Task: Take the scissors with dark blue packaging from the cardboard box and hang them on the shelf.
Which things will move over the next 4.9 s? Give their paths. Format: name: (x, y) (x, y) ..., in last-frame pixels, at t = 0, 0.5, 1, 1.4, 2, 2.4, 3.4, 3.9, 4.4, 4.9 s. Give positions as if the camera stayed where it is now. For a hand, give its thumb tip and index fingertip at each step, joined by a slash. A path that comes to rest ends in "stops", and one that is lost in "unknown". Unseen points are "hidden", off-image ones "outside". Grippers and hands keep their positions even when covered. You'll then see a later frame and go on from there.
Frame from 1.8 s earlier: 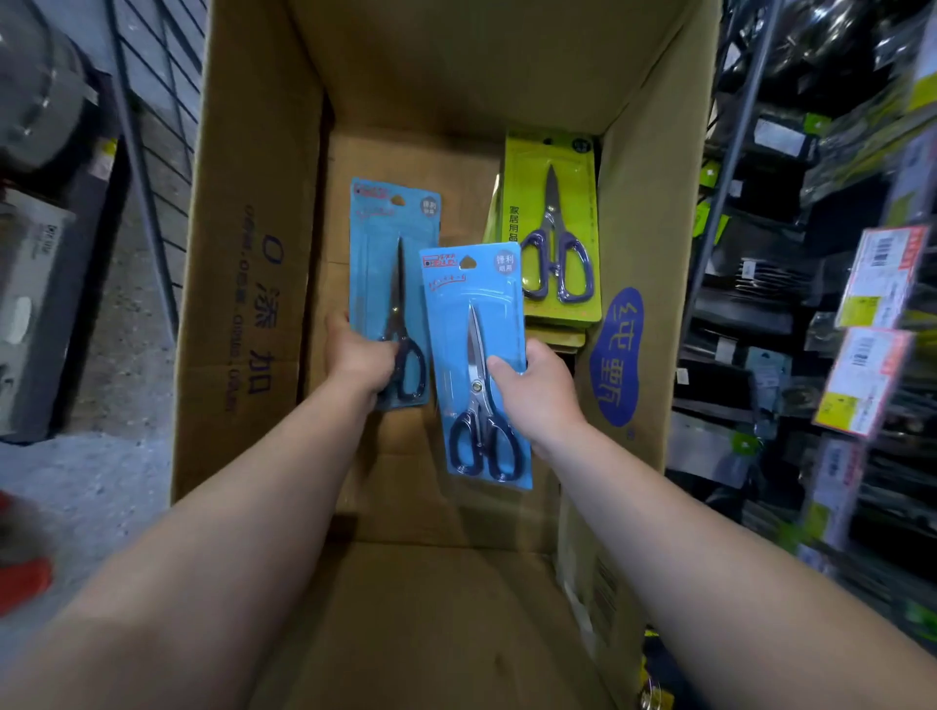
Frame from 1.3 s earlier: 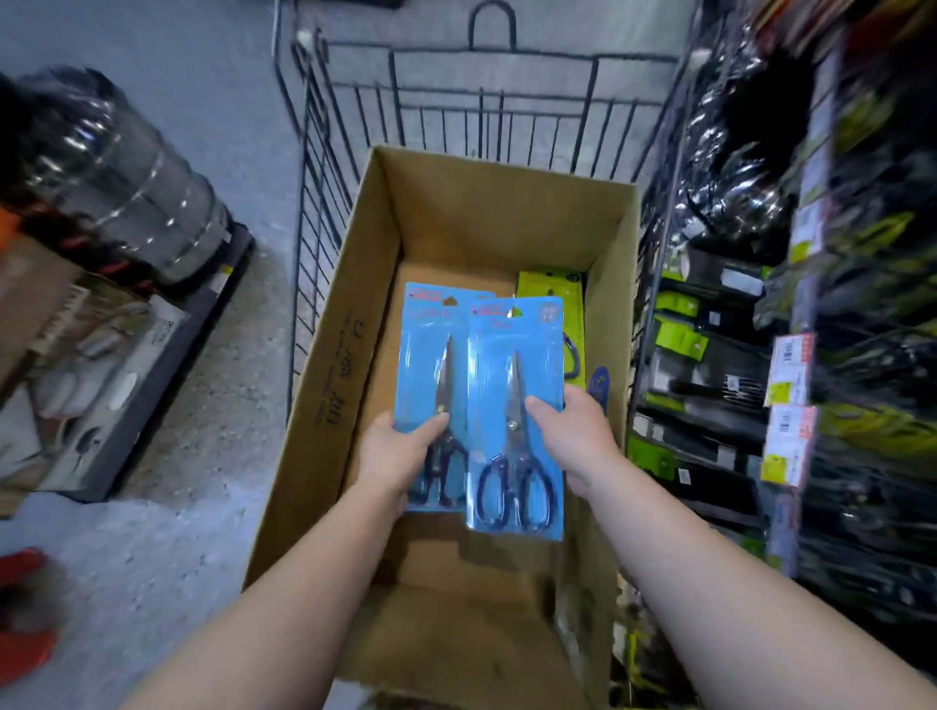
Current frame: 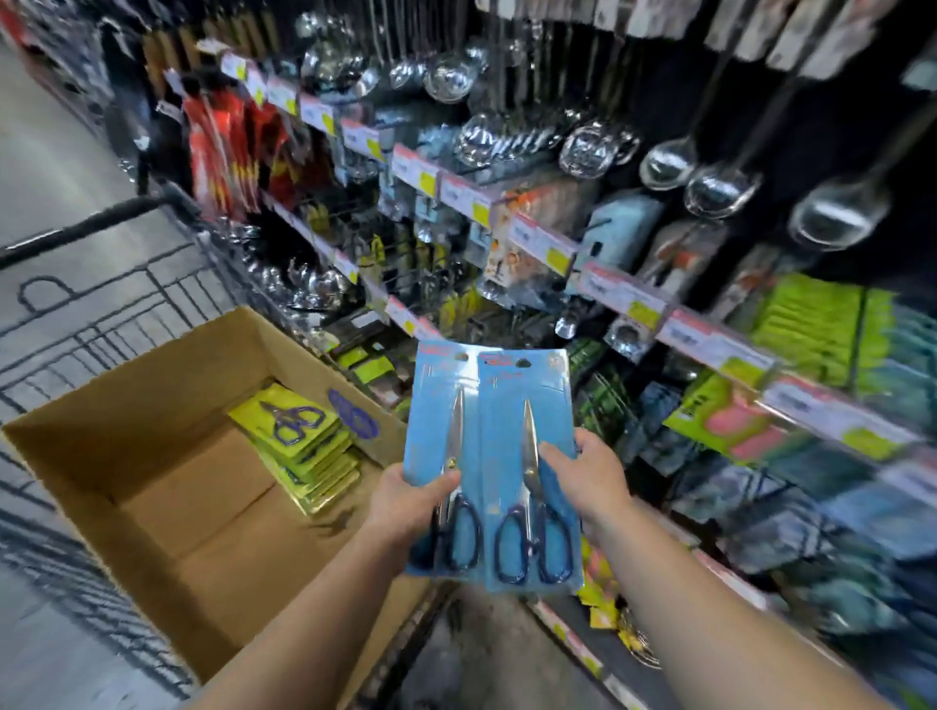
scissors in blue packaging: (529, 466) (847, 708) outside outside outside outside outside outside hidden hidden
scissors in blue packaging: (447, 457) (743, 647) outside outside outside outside outside outside outside outside
left hand: (457, 476)/(440, 480) (736, 668)/(717, 652) outside outside outside outside outside outside outside outside
right hand: (542, 441)/(544, 437) (851, 673)/(855, 664) outside outside outside outside outside outside outside outside

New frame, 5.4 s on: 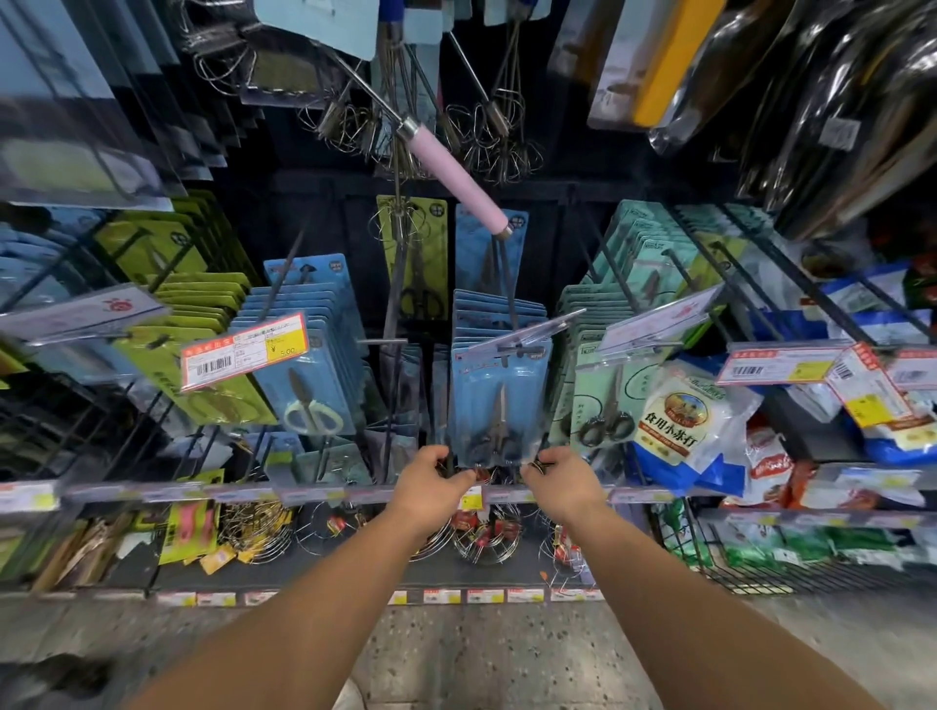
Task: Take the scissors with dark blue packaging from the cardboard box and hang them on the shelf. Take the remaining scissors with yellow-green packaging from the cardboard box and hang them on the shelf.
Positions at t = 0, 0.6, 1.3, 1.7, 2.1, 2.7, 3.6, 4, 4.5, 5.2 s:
left hand: (470, 468)/(445, 443) (344, 532)/(313, 497) outside outside outside outside outside outside outside outside
right hand: (524, 464)/(541, 451) (358, 526)/(363, 496) outside outside outside outside outside outside outside outside

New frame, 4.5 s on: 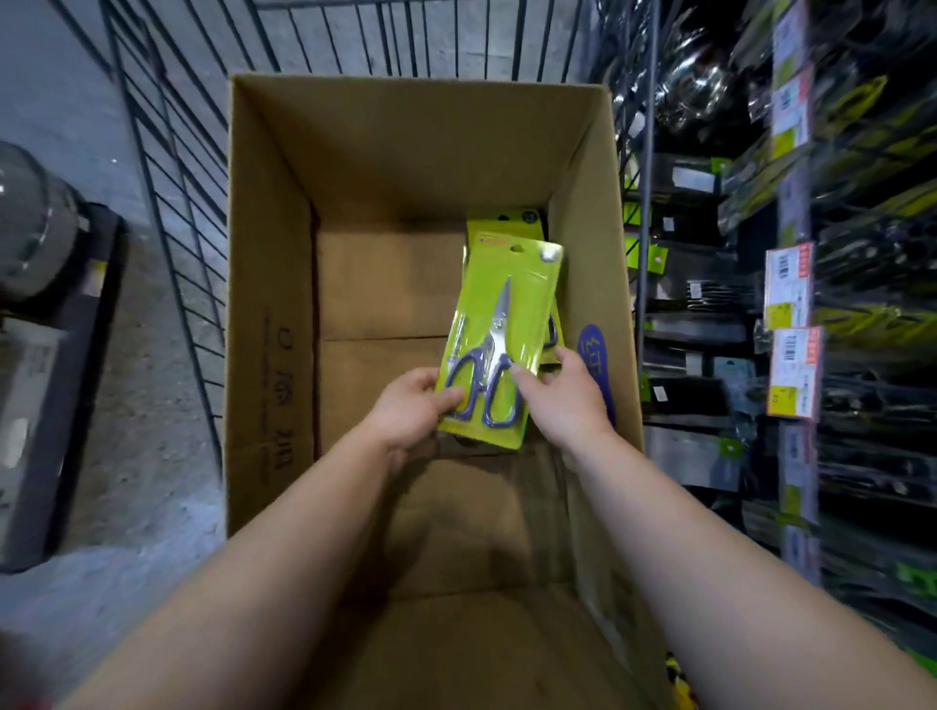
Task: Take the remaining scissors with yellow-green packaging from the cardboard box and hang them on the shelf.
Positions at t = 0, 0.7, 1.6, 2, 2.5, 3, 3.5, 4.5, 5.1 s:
scissors in yellow-green packaging: (498, 340) (521, 464) (528, 460) (600, 457) (762, 690) outside hidden hidden hidden
scissors in yellow-green packaging: (505, 228) (516, 285) (435, 430) (448, 463) (543, 495) outside outside outside outside
left hand: (460, 393)/(464, 386) (523, 275)/(473, 299) (426, 440)/(421, 432) (461, 443)/(425, 425) (540, 479)/(512, 443) outside outside outside outside
right hand: (508, 366)/(547, 347) (539, 468)/(538, 466) (531, 424)/(566, 390) (590, 404)/(628, 346) (703, 541)/(725, 540) outside outside outside unknown

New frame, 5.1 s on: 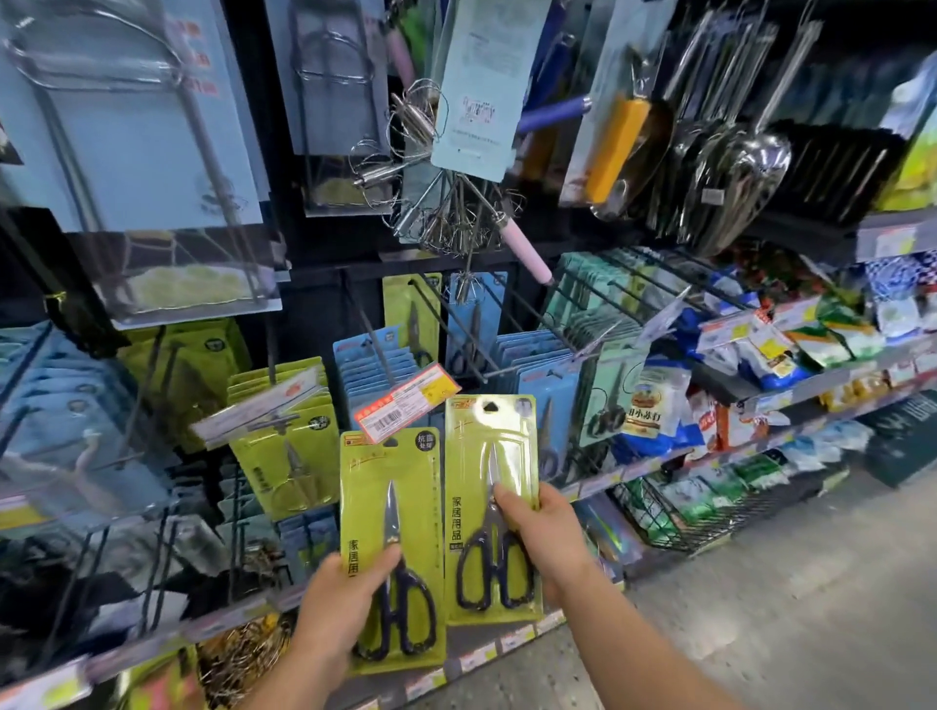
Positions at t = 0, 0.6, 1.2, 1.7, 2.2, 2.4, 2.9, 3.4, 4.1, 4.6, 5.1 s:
scissors in yellow-green packaging: (492, 508) (570, 441) (536, 417) (588, 347) (588, 347) (588, 347) (588, 347) (588, 347) hidden hidden hidden
scissors in yellow-green packaging: (392, 549) (416, 544) (433, 539) (470, 535) (501, 473) (497, 462) (475, 439) (473, 416) (473, 416) hidden hidden
left hand: (396, 531)/(341, 540) (428, 530)/(365, 549) (439, 532)/(428, 548) (480, 528)/(458, 541) (504, 485)/(495, 486) (498, 472)/(488, 476) (480, 473)/(446, 468) (481, 512)/(439, 499) outside outside unknown
right hand: (490, 482)/(503, 482) (497, 446)/(502, 451) (498, 415)/(498, 427) (500, 477)/(492, 490) (521, 484)/(512, 483) (514, 473)/(509, 473) (494, 444)/(500, 447) (497, 484)/(496, 471) outside outside unknown

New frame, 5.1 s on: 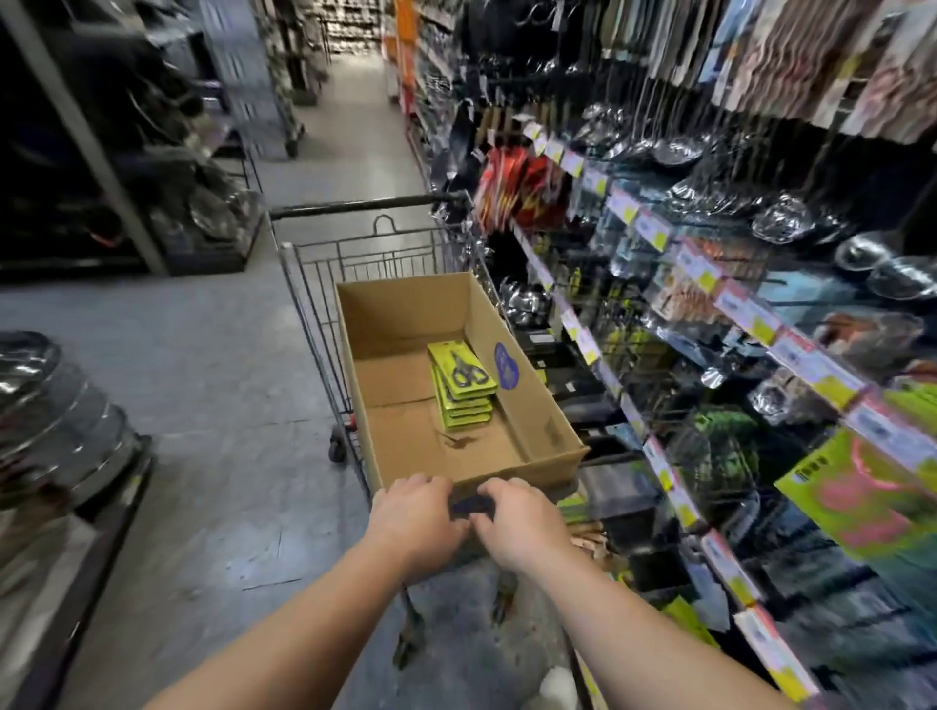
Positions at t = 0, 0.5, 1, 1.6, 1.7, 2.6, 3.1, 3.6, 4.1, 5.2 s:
scissors in yellow-green packaging: (461, 367) (461, 367) (461, 367) (461, 367) (461, 367) (459, 396) (477, 428) (482, 450) (476, 428) (564, 388)
scissors in yellow-green packaging: hidden hidden hidden hidden hidden (451, 334) (451, 334) (457, 359) (423, 377) (508, 361)
left hand: (472, 515)/(450, 495) (530, 394)/(507, 384) (503, 378)/(478, 372) (458, 371)/(439, 371) (457, 374)/(439, 374) (450, 405)/(447, 405) (449, 363)/(437, 384) (457, 381)/(441, 387) (422, 411)/(413, 405) (519, 373)/(501, 379)
right hand: (470, 510)/(476, 490) (538, 391)/(537, 380) (515, 379)/(514, 370) (475, 378)/(483, 370) (473, 383)/(481, 376) (463, 382)/(477, 384) (478, 413)/(479, 415) (490, 431)/(487, 436) (481, 410)/(477, 415) (559, 356)/(575, 362)

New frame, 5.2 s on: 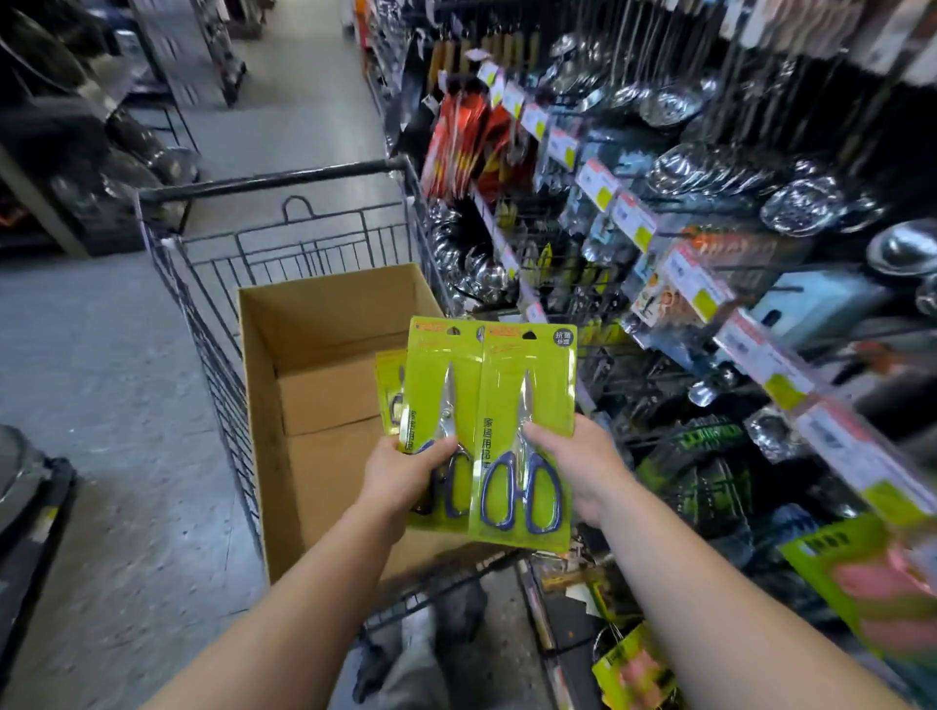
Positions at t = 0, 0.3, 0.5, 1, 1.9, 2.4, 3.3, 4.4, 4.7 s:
scissors in yellow-green packaging: (524, 436) (589, 474) (620, 502) (558, 643) hidden hidden hidden hidden hidden
scissors in yellow-green packaging: (442, 422) (492, 454) (510, 476) (452, 562) hidden hidden hidden hidden hidden
left hand: (458, 438)/(436, 440) (506, 475)/(479, 471) (522, 496)/(490, 485) (462, 589)/(436, 560) unknown
right hand: (510, 418)/(536, 410) (587, 457)/(600, 443) (614, 483)/(622, 472) (559, 620)/(585, 605) unknown

